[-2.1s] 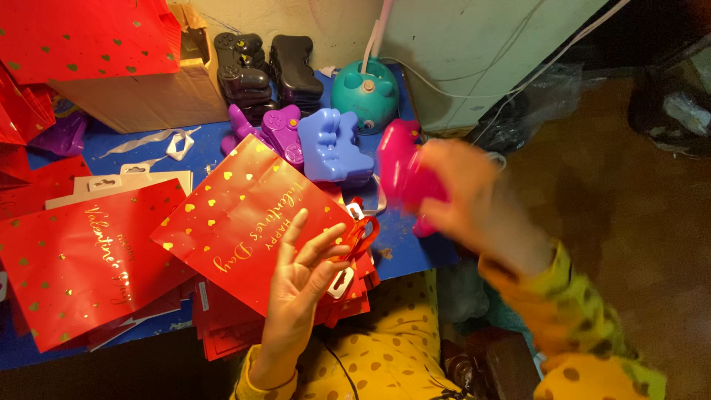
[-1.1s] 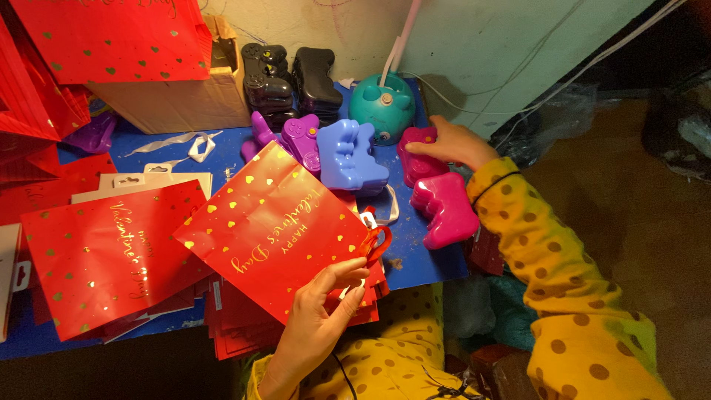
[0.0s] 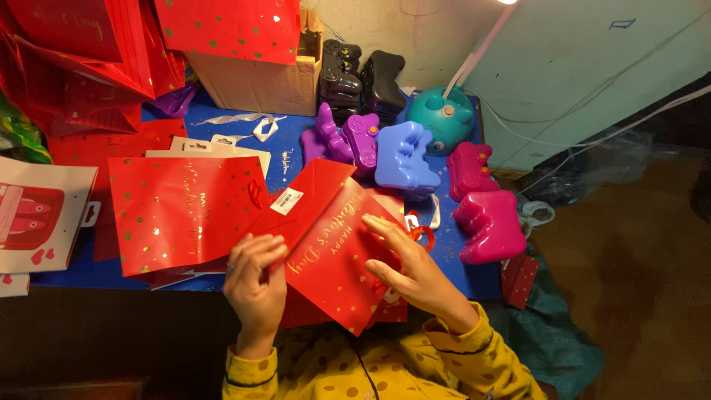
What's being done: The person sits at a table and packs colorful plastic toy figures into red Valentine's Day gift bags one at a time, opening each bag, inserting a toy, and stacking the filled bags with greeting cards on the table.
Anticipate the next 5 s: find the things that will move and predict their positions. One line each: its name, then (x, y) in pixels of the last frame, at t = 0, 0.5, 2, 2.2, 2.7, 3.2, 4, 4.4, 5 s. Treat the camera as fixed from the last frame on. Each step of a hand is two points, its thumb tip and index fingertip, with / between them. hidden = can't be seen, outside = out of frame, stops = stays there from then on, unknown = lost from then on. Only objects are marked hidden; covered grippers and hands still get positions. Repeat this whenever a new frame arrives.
red Valentine's gift bag with gold hearts: (331, 244) (330, 257) (334, 262) stops
red Valentine's gift bag with gold hearts: (187, 212) (187, 212) (146, 224) (159, 197) (333, 219) (329, 212) (337, 227) (328, 200) (284, 195)
purple toy game controller case: hidden hidden hidden hidden hidden hidden hidden (457, 245) (407, 248)
left hand: (284, 250)/(283, 249) (295, 292)/(305, 272) (194, 192)/(191, 184) (151, 187)/(154, 173) (284, 229)/(318, 188) (354, 235)/(371, 195) (350, 271)/(369, 231) (307, 209)/(325, 169) (384, 244)/(382, 215)
right hand: (368, 267)/(364, 220) (353, 277)/(350, 233) (337, 314)/(335, 281) (342, 312)/(336, 276) (367, 301)/(344, 277) (383, 283)/(390, 283) (330, 220)/(324, 194) (433, 256)/(443, 222) (417, 258)/(404, 248)

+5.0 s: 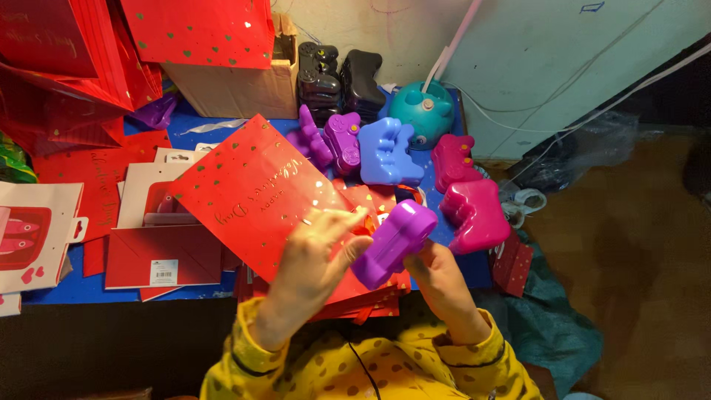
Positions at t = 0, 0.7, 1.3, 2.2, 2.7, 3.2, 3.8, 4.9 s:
purple toy game controller case: (394, 243) (367, 246) (388, 246) (395, 255) (405, 245) (367, 256) (340, 280) (339, 276)
left hand: (366, 240)/(363, 211) (371, 270)/(370, 234) (322, 255)/(350, 235) (349, 295)/(363, 281) (365, 287)/(341, 224) (346, 261)/(326, 218) (315, 268)/(338, 236) (287, 242)/(321, 229)
right hand: (405, 252)/(392, 243) (364, 284)/(376, 223) (454, 234)/(409, 226) (450, 274)/(422, 220) (471, 262)/(426, 220) (395, 287)/(392, 228) (354, 299)/(345, 243) (355, 302)/(335, 241)

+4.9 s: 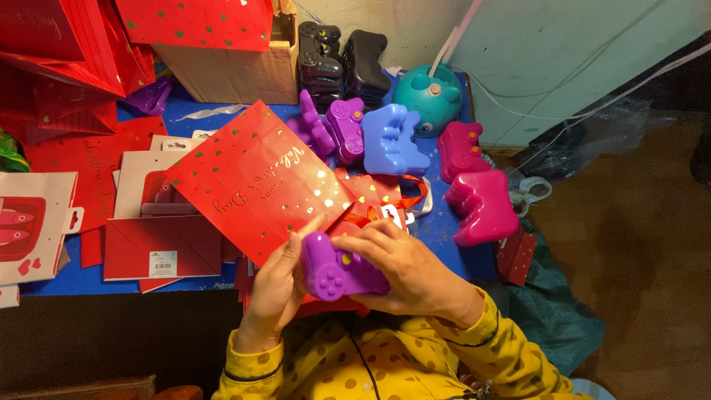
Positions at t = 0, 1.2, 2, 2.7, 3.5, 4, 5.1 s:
purple toy game controller case: (341, 269) (310, 236) (319, 243) (340, 237) (337, 244) (336, 243) (321, 224)
stack of blue toy controller shells: (394, 141) (386, 137) (399, 134) (401, 138) (415, 131) (402, 134) (408, 139)
left hand: (288, 234)/(323, 220) (299, 241)/(272, 204) (309, 246)/(284, 209) (328, 241)/(305, 200) (324, 244)/(306, 208) (323, 243)/(305, 208) (309, 231)/(285, 198)
right hand: (358, 297)/(337, 235) (381, 164)/(387, 130) (418, 140)/(414, 129) (408, 146)/(416, 135) (396, 149)/(431, 125) (387, 156)/(415, 124) (344, 259)/(349, 192)

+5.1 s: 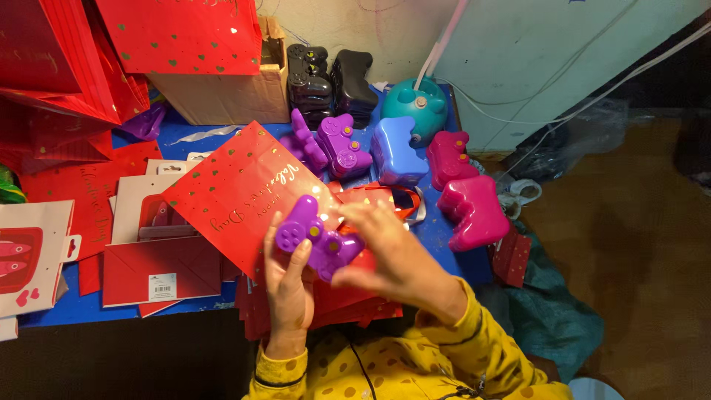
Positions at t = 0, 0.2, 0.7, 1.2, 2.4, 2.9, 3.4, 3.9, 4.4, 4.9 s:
red Valentine's gift bag with gold hearts: (253, 200) (253, 200) (253, 200) (253, 200) (293, 243) (315, 248) (318, 243) (306, 221) (337, 280) (339, 288)
purple toy game controller case: (318, 238) (311, 233) (338, 168) (338, 123) (344, 135) stops
left hand: (306, 245)/(282, 214) (308, 242)/(277, 211) (307, 248)/(280, 210) (299, 259)/(284, 227) (234, 271)/(139, 270) (273, 272)/(225, 248) (267, 294)/(240, 252) (238, 306)/(187, 248) (291, 279)/(245, 233) (288, 283)/(285, 261)
right hand: (342, 271)/(344, 205) (326, 293)/(320, 222) (339, 199)/(350, 144) (334, 139)/(353, 95) (359, 195)/(345, 167) (332, 250)/(324, 213) (334, 316)/(323, 244) (399, 230)/(390, 210) (385, 211)/(372, 190) (369, 244)/(361, 194)

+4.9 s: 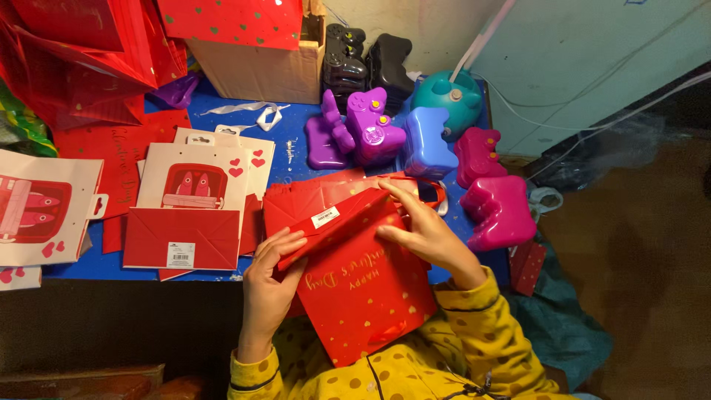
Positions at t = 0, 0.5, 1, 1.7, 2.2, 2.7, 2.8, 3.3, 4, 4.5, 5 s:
red Valentine's gift bag with gold hearts: (358, 272) (338, 236) (342, 228) (345, 235) stops
white 'Packed with Love' gift bag: (31, 211) (31, 211) (31, 211) outside (175, 201) (270, 221) (271, 221) (272, 216) (289, 196) (315, 219) (343, 216)
left hand: (305, 263)/(305, 241) (262, 252)/(260, 232) (343, 280)/(327, 256) (103, 213)/(62, 200) (203, 236)/(201, 204) (337, 272)/(323, 235) (343, 276)/(322, 235) (310, 252)/(308, 243) (307, 243)/(307, 222) (258, 265)/(241, 242) (282, 229)/(231, 197)
right hand: (388, 233)/(386, 183) (414, 205)/(419, 168) (359, 257)/(356, 227) (297, 322)/(279, 289) (313, 269)/(314, 206) (329, 260)/(330, 208) (331, 257)/(337, 204) (335, 261)/(325, 252) (294, 238)/(279, 217) (382, 277)/(352, 243) (560, 305)/(492, 276)

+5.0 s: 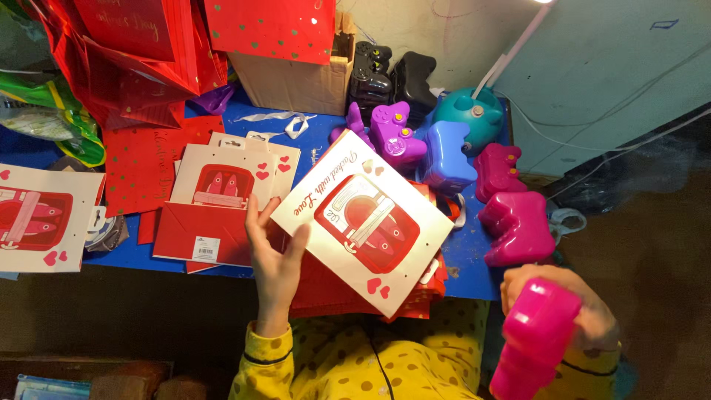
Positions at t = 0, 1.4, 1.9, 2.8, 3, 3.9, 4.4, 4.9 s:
white 'Packed with Love' gift bag: (362, 222) (363, 243) (364, 246) (217, 206) (214, 198) stops
pink toy game controller: (533, 339) (401, 256) (409, 254) (360, 263) (360, 251) (385, 239) stops
left hand: (303, 231)/(257, 199) (362, 247)/(352, 229) (344, 254)/(304, 213) (214, 245)/(188, 235) (252, 248)/(212, 235) (388, 252)/(373, 209) (388, 257)/(375, 218) (392, 252)/(380, 220)
right hand: (577, 321)/(508, 289) (422, 241)/(404, 228) (430, 238)/(413, 227) (379, 240)/(361, 228) (380, 229)/(358, 222) (384, 255)/(389, 209) (384, 254)/(386, 218) (393, 248)/(386, 219)

